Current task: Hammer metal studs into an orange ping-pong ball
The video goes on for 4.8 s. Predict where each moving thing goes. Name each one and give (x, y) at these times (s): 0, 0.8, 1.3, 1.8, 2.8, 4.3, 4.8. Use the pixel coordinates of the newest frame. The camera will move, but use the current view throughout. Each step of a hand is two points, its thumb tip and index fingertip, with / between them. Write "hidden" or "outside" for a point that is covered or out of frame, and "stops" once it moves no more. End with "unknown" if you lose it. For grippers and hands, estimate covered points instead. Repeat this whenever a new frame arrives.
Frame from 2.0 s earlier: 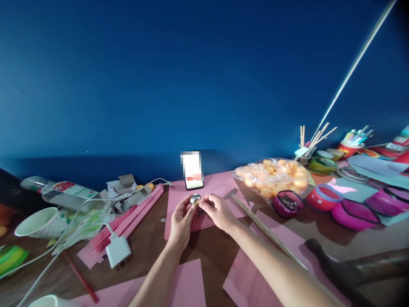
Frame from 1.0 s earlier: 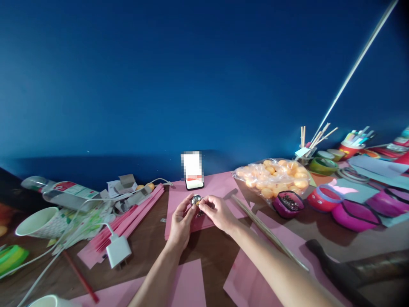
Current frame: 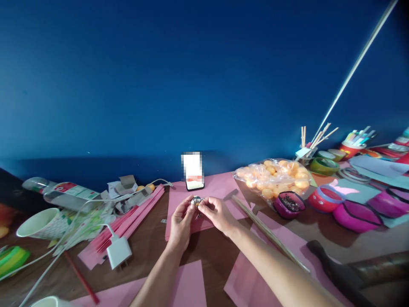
right hand: (201, 205)/(201, 210) (200, 206)/(199, 209) (199, 206)/(199, 209) (199, 206)/(201, 206) (203, 201)/(202, 200) (202, 202)/(198, 200) (201, 203)/(198, 199)

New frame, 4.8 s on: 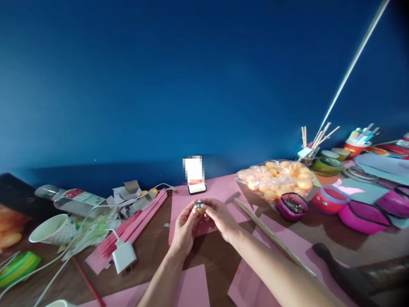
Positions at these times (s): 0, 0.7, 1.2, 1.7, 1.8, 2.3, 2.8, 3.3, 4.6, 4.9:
small hammer with pale wooden handle: (263, 226) (263, 226) (263, 226) (263, 226) (263, 226) (259, 222) (229, 233) (230, 225) (233, 228) (232, 228)
right hand: (203, 206)/(200, 202) (203, 204)/(201, 206) (180, 239)/(171, 231) unknown

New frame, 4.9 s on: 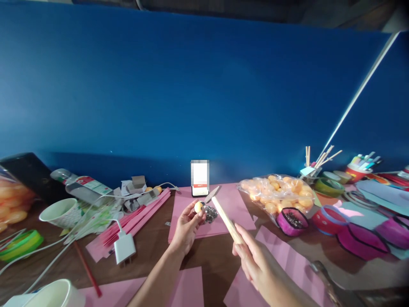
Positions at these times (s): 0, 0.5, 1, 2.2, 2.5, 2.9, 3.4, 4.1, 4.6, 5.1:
studded orange ping-pong ball: (199, 207) (199, 208) (202, 208) (206, 211) (204, 209) (205, 209) (205, 212) (202, 215) stops
small hammer with pale wooden handle: (234, 232) (232, 234) (233, 235) (238, 236) (242, 236) (245, 235) (240, 241) (239, 239) (235, 244) (238, 240)
left hand: (201, 213)/(197, 200) (201, 212)/(198, 198) (203, 215)/(199, 202) (204, 216)/(201, 206) (201, 214)/(201, 202) (200, 212)/(201, 200) (199, 213)/(201, 203) (197, 210)/(202, 204) (194, 208)/(202, 201) (197, 210)/(203, 206)
right hand: (239, 241)/(233, 225) (238, 241)/(231, 226) (240, 242)/(232, 226) (244, 242)/(237, 230) (247, 244)/(238, 228) (250, 245)/(240, 229) (249, 251)/(240, 233) (249, 250)/(238, 235) (247, 254)/(237, 237) (246, 254)/(237, 234)

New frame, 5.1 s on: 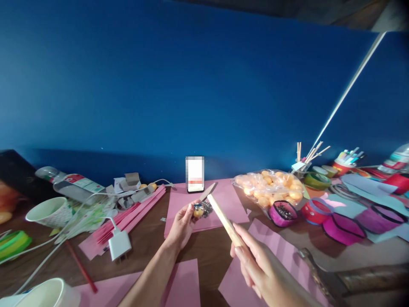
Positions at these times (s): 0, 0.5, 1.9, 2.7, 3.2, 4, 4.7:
studded orange ping-pong ball: (197, 211) (198, 205) (198, 205) (192, 203) (192, 202) (196, 203) (206, 207)
small hammer with pale wooden handle: (232, 233) (231, 232) (231, 231) (227, 237) (226, 237) (231, 232) (241, 231)
left hand: (192, 205)/(198, 202) (193, 207)/(193, 197) (193, 208)/(195, 196) (189, 206)/(193, 201) (190, 206)/(193, 204) (195, 209)/(193, 201) (206, 216)/(201, 207)
right hand: (239, 245)/(231, 228) (238, 243)/(230, 226) (238, 242)/(232, 224) (236, 255)/(228, 230) (235, 251)/(227, 229) (239, 246)/(232, 227) (248, 244)/(241, 228)

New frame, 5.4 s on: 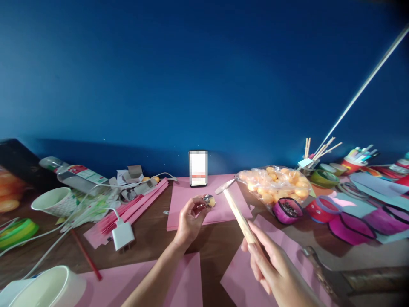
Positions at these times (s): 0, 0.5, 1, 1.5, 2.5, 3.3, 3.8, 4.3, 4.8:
studded orange ping-pong ball: (210, 201) (209, 201) (205, 199) (201, 198) (201, 197) (203, 199) (201, 203) (199, 202) (197, 200)
small hammer with pale wooden handle: (245, 227) (244, 228) (240, 231) (237, 230) (240, 226) (242, 227) (230, 236) stops
left hand: (209, 210)/(206, 203) (209, 209)/(205, 200) (203, 204)/(199, 192) (199, 202)/(199, 194) (198, 202)/(200, 191) (198, 203)/(199, 191) (201, 207)/(200, 197) (200, 206)/(198, 200) (197, 202)/(198, 198)
right hand: (252, 241)/(245, 223) (251, 242)/(243, 224) (248, 246)/(239, 227) (245, 245)/(238, 226) (246, 240)/(237, 223) (247, 243)/(239, 222) (244, 256)/(231, 228) stops

